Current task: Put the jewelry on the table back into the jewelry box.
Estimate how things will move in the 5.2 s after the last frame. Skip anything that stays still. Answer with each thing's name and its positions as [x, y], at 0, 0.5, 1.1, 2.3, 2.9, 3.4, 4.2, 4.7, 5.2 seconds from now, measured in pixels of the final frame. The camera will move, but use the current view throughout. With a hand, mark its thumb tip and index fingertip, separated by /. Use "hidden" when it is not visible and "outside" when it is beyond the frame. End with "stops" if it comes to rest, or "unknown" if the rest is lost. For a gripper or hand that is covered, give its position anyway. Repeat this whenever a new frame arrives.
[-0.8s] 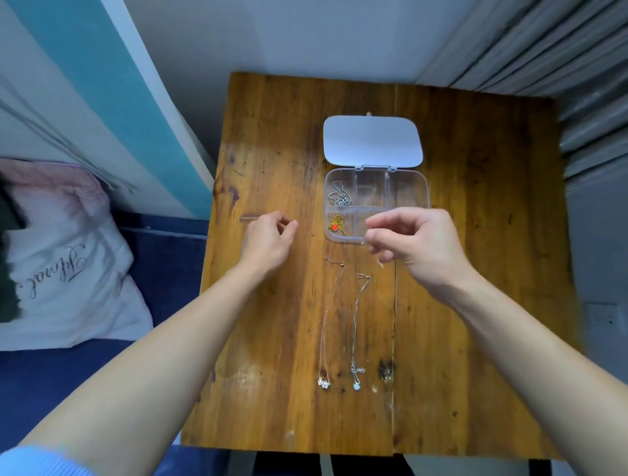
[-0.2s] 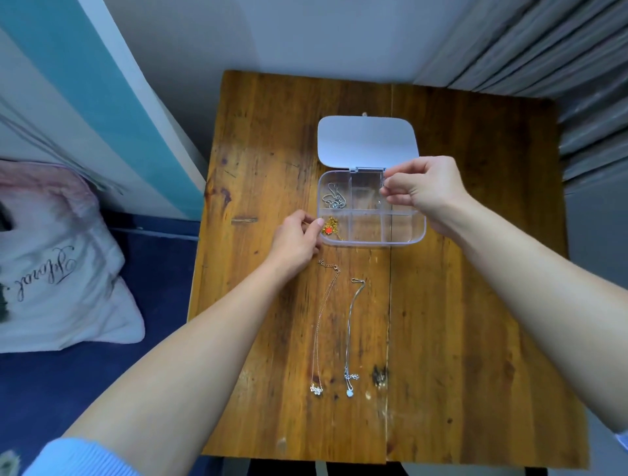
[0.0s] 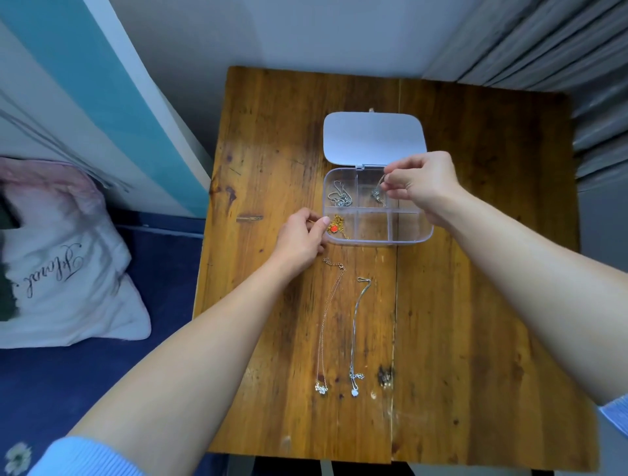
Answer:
thin rose-gold necklace with flower pendant: [322, 332] [322, 332] [333, 329] [379, 232] stops
silver necklace with round pendant: [353, 337] [353, 337] [353, 337] [353, 337] [353, 337] [361, 339] [547, 323] [624, 317] [627, 307]
left hand: [325, 216]/[323, 223] [327, 216]/[323, 222] [328, 215]/[318, 222] [327, 214]/[322, 224] [329, 245]/[322, 256] [366, 289]/[364, 283] [477, 267]/[476, 264] [561, 242]/[562, 245] [561, 236]/[558, 225]
right hand: [389, 180]/[386, 176] [364, 266]/[367, 269] [339, 322]/[340, 330] [400, 218]/[395, 215] [393, 302]/[392, 300] [353, 381]/[360, 378] [551, 365]/[558, 361] [553, 368]/[557, 369] [565, 350]/[569, 352]

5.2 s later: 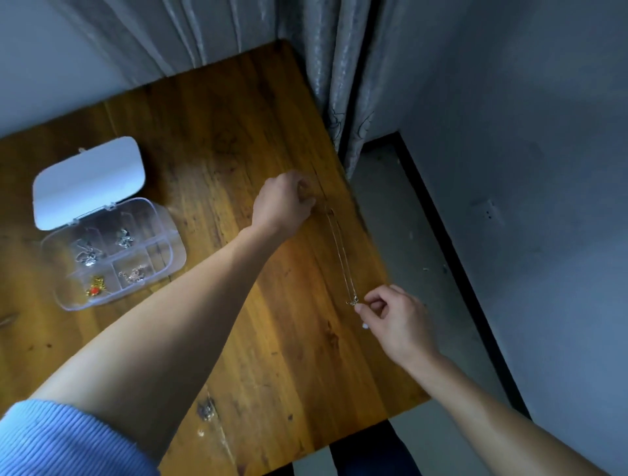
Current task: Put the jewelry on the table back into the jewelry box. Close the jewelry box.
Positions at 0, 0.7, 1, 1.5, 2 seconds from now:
silver necklace with round pendant: [342, 257] [125, 308] stops
clear jewelry box with white lid: [103, 222] [111, 221] [131, 220] [90, 236] [113, 252]
left hand: [310, 196]/[307, 184] [21, 210]/[17, 209] [46, 218]/[44, 209] [9, 238]/outside [46, 295]/[47, 275]
right hand: [356, 304]/[365, 302] [130, 168]/[149, 164] [141, 165]/[153, 151] [123, 188]/[109, 181] [162, 251]/[157, 228]

